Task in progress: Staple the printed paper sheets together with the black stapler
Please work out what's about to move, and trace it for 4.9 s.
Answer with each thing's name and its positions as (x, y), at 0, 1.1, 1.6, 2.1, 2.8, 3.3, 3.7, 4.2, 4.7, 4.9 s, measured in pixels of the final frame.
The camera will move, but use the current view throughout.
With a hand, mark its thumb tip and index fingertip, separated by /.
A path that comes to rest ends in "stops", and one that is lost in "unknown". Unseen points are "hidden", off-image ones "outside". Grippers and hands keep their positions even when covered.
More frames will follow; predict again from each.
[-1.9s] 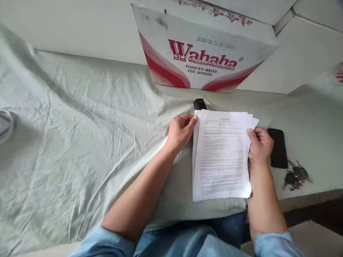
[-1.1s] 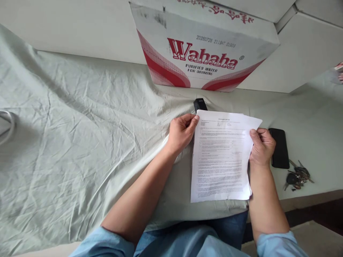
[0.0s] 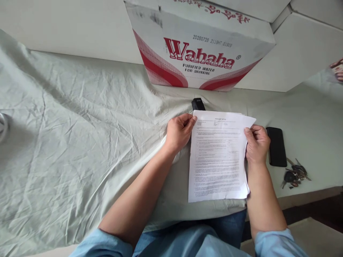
stack of printed paper sheets: (220, 156) (221, 158) (224, 172) (221, 175) (218, 173) (219, 172) (223, 173) (219, 162) (225, 149) (224, 149)
black stapler: (198, 105) (198, 105) (198, 105) (198, 105) (206, 115) (206, 115) (201, 104) stops
left hand: (197, 117)/(193, 126) (200, 118)/(193, 128) (201, 134)/(191, 141) (194, 135)/(192, 139) (189, 129)/(206, 115) (187, 129)/(205, 116) (198, 113)/(198, 127) (207, 125)/(190, 130) (206, 118)/(197, 129) (203, 118)/(191, 131)
right hand: (246, 128)/(248, 128) (258, 130)/(256, 143) (247, 130)/(244, 135) (238, 132)/(238, 140) (239, 131)/(238, 138) (239, 133)/(237, 137) (249, 132)/(246, 137) (252, 131)/(246, 130) (251, 129)/(250, 126) (250, 129)/(249, 127)

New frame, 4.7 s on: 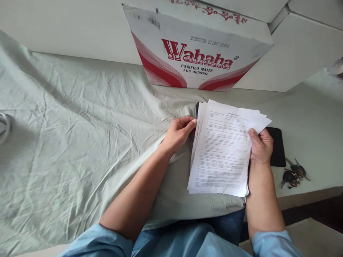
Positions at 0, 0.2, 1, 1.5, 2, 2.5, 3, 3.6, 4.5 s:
left hand: (204, 118)/(195, 129) (201, 119)/(190, 131) (198, 120)/(191, 131) (198, 122)/(190, 132) stops
right hand: (249, 129)/(249, 126) (248, 129)/(248, 127) (253, 130)/(255, 127) (254, 130)/(255, 127) (255, 129)/(257, 129) (255, 130)/(257, 131) (256, 129)/(257, 131) (253, 128)/(253, 130) (250, 126)/(253, 124)

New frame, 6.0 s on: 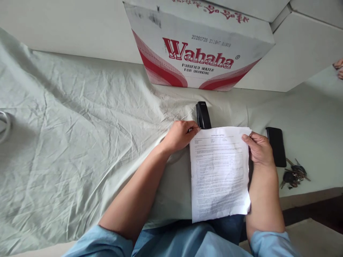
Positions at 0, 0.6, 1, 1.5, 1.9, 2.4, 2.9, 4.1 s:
stack of printed paper sheets: (220, 173) (218, 173) (218, 173) (218, 168) (219, 167) (219, 178) (221, 160) (219, 154)
left hand: (197, 129)/(197, 135) (192, 127)/(193, 129) (192, 127)/(193, 130) (202, 130)/(212, 123) (198, 127)/(210, 122) (201, 128)/(206, 114) unknown
right hand: (241, 136)/(240, 135) (236, 133)/(242, 143) (235, 134)/(241, 144) (238, 133)/(240, 140) (240, 133)/(242, 139) (239, 140)/(239, 141) (249, 131)/(248, 129) (254, 129)/(258, 130)

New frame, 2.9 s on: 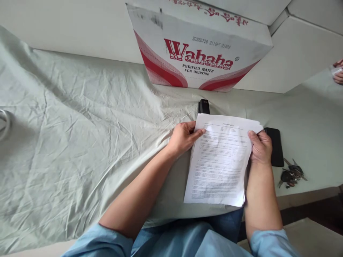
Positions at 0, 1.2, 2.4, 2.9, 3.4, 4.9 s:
stack of printed paper sheets: (220, 160) (218, 153) (269, 129) (251, 150) (236, 158) (246, 164)
black stapler: (204, 108) (204, 108) (204, 108) (204, 108) (204, 108) (206, 116)
right hand: (247, 131)/(247, 129) (252, 129)/(256, 130) (265, 166)/(284, 148) (262, 170)/(269, 155) (251, 180)/(250, 170) (250, 194)/(250, 182)

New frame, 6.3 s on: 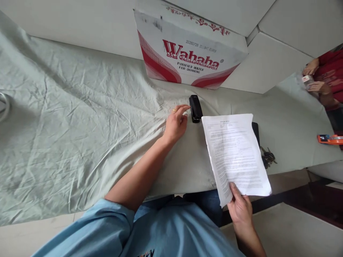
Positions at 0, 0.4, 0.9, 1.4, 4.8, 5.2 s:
stack of printed paper sheets: (234, 156) (234, 147) (215, 148) (216, 148) (226, 149) (244, 152)
left hand: (184, 116)/(192, 108) (202, 109)/(200, 123) (196, 121)/(197, 123) (191, 115)/(195, 122) (204, 136)/(197, 138) (198, 139)/(194, 135)
right hand: (232, 181)/(232, 174) (228, 174)/(233, 164) (219, 172)/(223, 163) (228, 171)/(225, 163) (235, 168)/(238, 156) (238, 166)/(244, 156)

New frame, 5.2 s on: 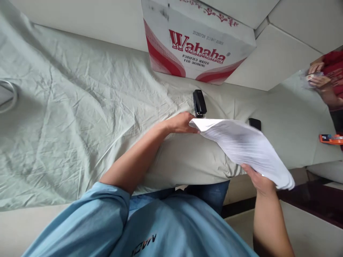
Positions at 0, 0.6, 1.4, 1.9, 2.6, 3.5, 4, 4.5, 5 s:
stack of printed paper sheets: (247, 148) (228, 151) (230, 146) (226, 148) (214, 138) (206, 133) (211, 135) (210, 141) (221, 130)
black stapler: (199, 103) (199, 103) (200, 102) (199, 102) (197, 93) stops
left hand: (201, 134)/(197, 130) (200, 122)/(200, 122) (188, 116)/(205, 108) (192, 115)/(203, 103) (201, 112)/(195, 115) (187, 100)/(188, 104) (187, 100)/(192, 108) (188, 101)/(196, 109) (186, 100)/(197, 107)
right hand: (240, 161)/(246, 153) (232, 170)/(233, 163) (229, 164)/(232, 157) (226, 172)/(231, 163) (234, 164)/(233, 156) (232, 118)/(233, 120) (237, 117)/(238, 121) (227, 121)/(229, 121) unknown

